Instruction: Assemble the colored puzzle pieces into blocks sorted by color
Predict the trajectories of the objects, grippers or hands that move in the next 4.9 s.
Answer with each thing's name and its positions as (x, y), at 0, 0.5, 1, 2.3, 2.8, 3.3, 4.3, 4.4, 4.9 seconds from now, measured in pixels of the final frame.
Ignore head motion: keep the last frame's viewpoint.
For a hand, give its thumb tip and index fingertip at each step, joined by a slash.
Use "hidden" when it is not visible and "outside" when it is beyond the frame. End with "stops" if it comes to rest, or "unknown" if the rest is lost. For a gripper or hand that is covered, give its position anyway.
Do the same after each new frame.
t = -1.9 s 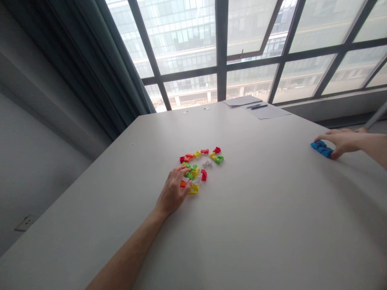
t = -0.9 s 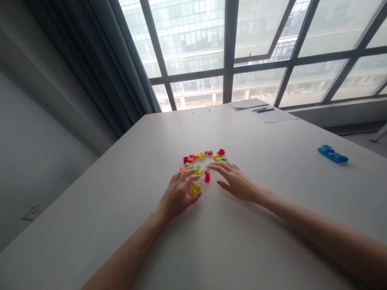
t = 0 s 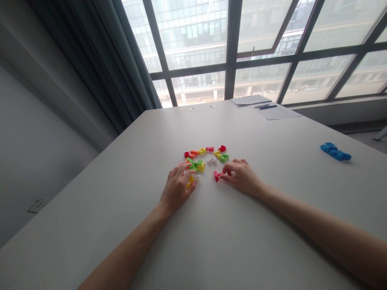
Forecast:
red puzzle piece: (222, 148) (222, 148) (222, 148) (243, 160) (242, 161) (241, 161) hidden hidden (241, 160)
red puzzle piece: (187, 155) (187, 155) (187, 155) (187, 155) (185, 153) (184, 153) (217, 179) (218, 180) (224, 190)
left hand: (195, 179)/(196, 174) (188, 175)/(193, 167) (182, 172)/(186, 165) (182, 166)/(185, 163) (188, 155)/(187, 152) (187, 156)/(188, 154) (217, 183)/(220, 170) (219, 185)/(221, 171) (216, 181)/(220, 172)
right hand: (219, 176)/(226, 176) (222, 178)/(223, 177) (229, 166)/(224, 167) (245, 162)/(240, 161) (241, 162)/(241, 162) (241, 163)/(241, 162) (236, 172)/(235, 172) (235, 174)/(234, 173) (233, 183)/(230, 183)

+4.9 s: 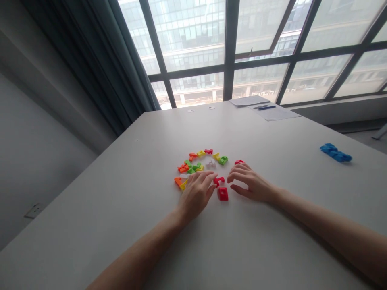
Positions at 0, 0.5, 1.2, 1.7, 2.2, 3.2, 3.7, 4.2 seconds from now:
red puzzle piece: (239, 162) (239, 162) (239, 162) (240, 163) (237, 165) (232, 173) (227, 176) (224, 183)
red puzzle piece: (223, 193) (226, 194) (250, 154) hidden hidden hidden (251, 157) (251, 157)
left hand: (215, 185)/(219, 175) (216, 187)/(216, 182) (217, 190)/(217, 181) (216, 192)/(217, 179) (218, 189)/(217, 179) (219, 194)/(218, 183) stops
right hand: (232, 186)/(229, 186) (232, 198)/(224, 196) (249, 156)/(249, 153) (240, 165)/(239, 161) (239, 167)/(235, 165) (236, 172)/(234, 171) (232, 178)/(227, 176) (230, 184)/(225, 182)

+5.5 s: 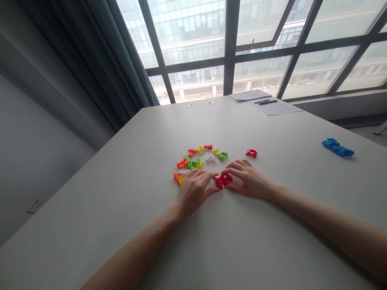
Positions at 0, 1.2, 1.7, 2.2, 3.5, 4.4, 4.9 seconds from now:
red T-shaped puzzle piece: (220, 183) (232, 172) stops
red puzzle piece: (227, 179) (238, 169) stops
red puzzle piece: (252, 153) (252, 152) (249, 152) (236, 164) (243, 164) (246, 158) (247, 155)
left hand: (220, 189)/(218, 176) (211, 182)/(217, 177) (211, 182)/(217, 177) (211, 182)/(217, 176) (214, 182)/(217, 180) (208, 180)/(214, 176) (209, 180)/(215, 178)
right hand: (228, 184)/(223, 178) (252, 154)/(249, 148) (248, 156)/(245, 150) (237, 169)/(231, 161) (244, 167)/(242, 164) (225, 150)/(224, 148) (206, 147)/(210, 146)

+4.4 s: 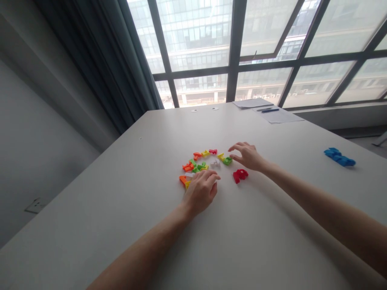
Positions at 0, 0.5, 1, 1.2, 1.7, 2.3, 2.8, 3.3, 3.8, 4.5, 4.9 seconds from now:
red puzzle piece: (213, 151) (211, 151) (245, 165) (250, 180) (247, 179) stops
left hand: (214, 184)/(220, 180) (215, 184)/(221, 182) (218, 186)/(225, 182) (223, 188)/(228, 181) (242, 186)/(237, 170) (241, 184)/(236, 173) (243, 184)/(236, 176) (241, 182)/(237, 177) (241, 183)/(237, 174) (229, 177)/(232, 170) (233, 178)/(235, 170)
right hand: (230, 155)/(229, 153) (211, 152)/(215, 151) (250, 165)/(247, 163) (255, 181)/(251, 179) (248, 181)/(250, 176) (249, 180)/(251, 177) (247, 181)/(244, 169) (247, 180)/(244, 172) (248, 180)/(244, 168) (255, 170)/(258, 165) (257, 172)/(256, 162)

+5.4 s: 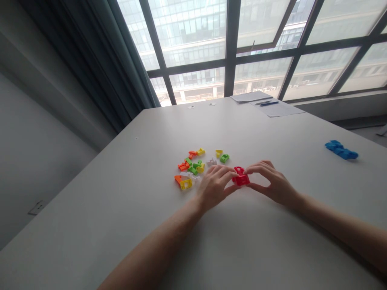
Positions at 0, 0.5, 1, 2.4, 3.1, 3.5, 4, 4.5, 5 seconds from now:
left hand: (242, 186)/(240, 179) (230, 178)/(233, 167) (240, 189)/(234, 166) (243, 193)/(234, 172) (243, 190)/(235, 173) (242, 190)/(235, 173) (226, 175)/(227, 167) (205, 187)/(213, 181) (207, 189)/(215, 183)
right hand: (247, 184)/(245, 176) (247, 189)/(244, 180) (245, 186)/(239, 171) (249, 173)/(244, 169) (246, 184)/(238, 171) (246, 188)/(239, 172) (247, 182)/(240, 169) (251, 171)/(244, 168) (247, 175)/(242, 170)

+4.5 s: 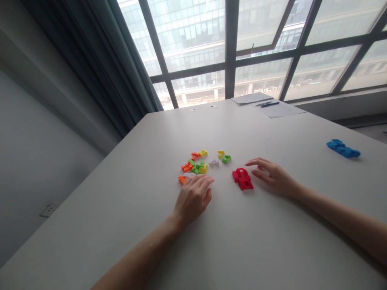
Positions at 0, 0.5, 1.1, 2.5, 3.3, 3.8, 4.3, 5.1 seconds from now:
red T-shaped puzzle piece: (237, 176) (237, 176) (237, 176) (246, 177) (306, 152) (309, 151) (313, 150) (313, 150)
red puzzle piece: (242, 172) (242, 172) (242, 172) (251, 173) (311, 149) (315, 148) (319, 148) (319, 148)
red puzzle piece: (246, 185) (246, 185) (246, 185) (257, 184) (317, 158) (322, 157) (328, 157) (328, 157)
red puzzle piece: (245, 179) (245, 179) (245, 179) (255, 178) (315, 153) (319, 153) (323, 152) (323, 152)
right hand: (253, 171)/(246, 168) (249, 175)/(244, 170) (249, 182)/(241, 168) (257, 187)/(246, 172) (315, 160)/(308, 147) unknown

